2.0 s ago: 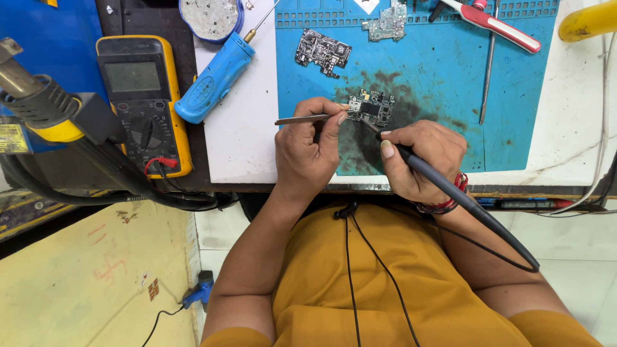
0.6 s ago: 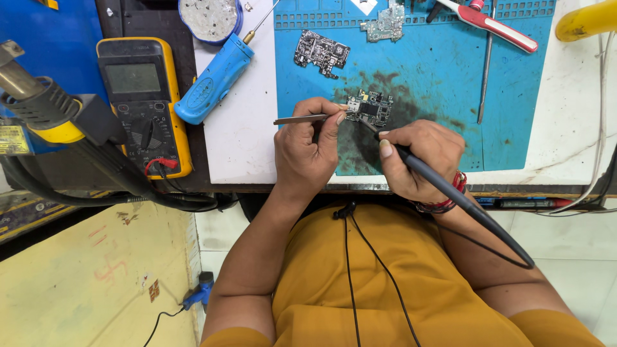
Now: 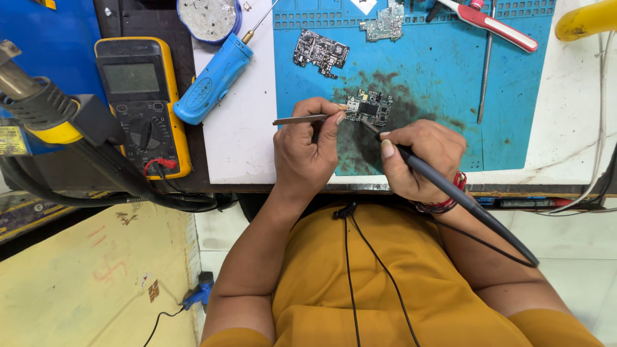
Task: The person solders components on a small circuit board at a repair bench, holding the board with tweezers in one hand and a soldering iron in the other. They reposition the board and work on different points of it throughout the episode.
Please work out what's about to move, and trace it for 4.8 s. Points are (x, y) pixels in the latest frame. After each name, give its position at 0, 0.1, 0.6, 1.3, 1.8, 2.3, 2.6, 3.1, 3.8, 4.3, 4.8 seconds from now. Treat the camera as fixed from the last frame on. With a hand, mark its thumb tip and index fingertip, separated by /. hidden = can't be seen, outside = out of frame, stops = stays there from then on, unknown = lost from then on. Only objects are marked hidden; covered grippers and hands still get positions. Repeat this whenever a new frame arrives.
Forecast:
black soldering iron: (443, 183) (443, 184) (442, 183) (443, 184) (443, 183) (442, 183) (443, 183) (441, 182) (403, 145) (389, 142) (435, 160)
small circuit board with silver shields: (368, 108) (368, 108) (368, 108) (368, 108) (369, 108) (368, 107) (368, 108) (367, 108) (367, 106) (356, 111) (356, 108)
right hand: (386, 139)/(391, 140) (386, 139)/(392, 140) (387, 138)/(393, 139) (386, 138)/(392, 140) (387, 138)/(391, 140) (387, 138)/(393, 140) (386, 138)/(392, 139) (388, 138)/(393, 137) (382, 120)/(395, 98) (375, 121)/(377, 94) (404, 118)/(419, 93)

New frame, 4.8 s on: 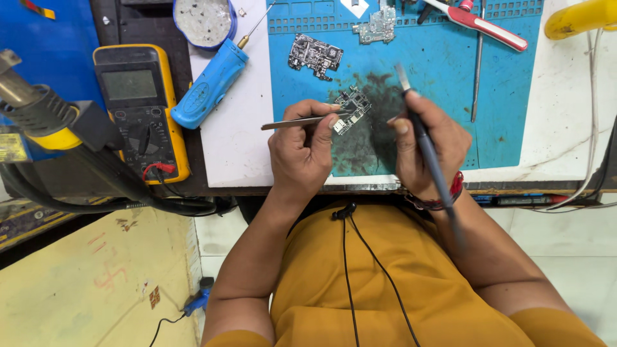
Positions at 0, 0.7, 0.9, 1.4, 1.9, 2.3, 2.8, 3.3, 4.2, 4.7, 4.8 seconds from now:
black soldering iron: (430, 159) (444, 169) (445, 171) (441, 170) stops
right hand: (399, 119)/(413, 94) (391, 127)/(396, 131) (391, 127)/(394, 130) (391, 127)/(394, 130) (391, 127)/(393, 129) (390, 126)/(393, 127) (390, 126)/(394, 127) (388, 128)/(391, 129) (387, 130)/(389, 130) stops

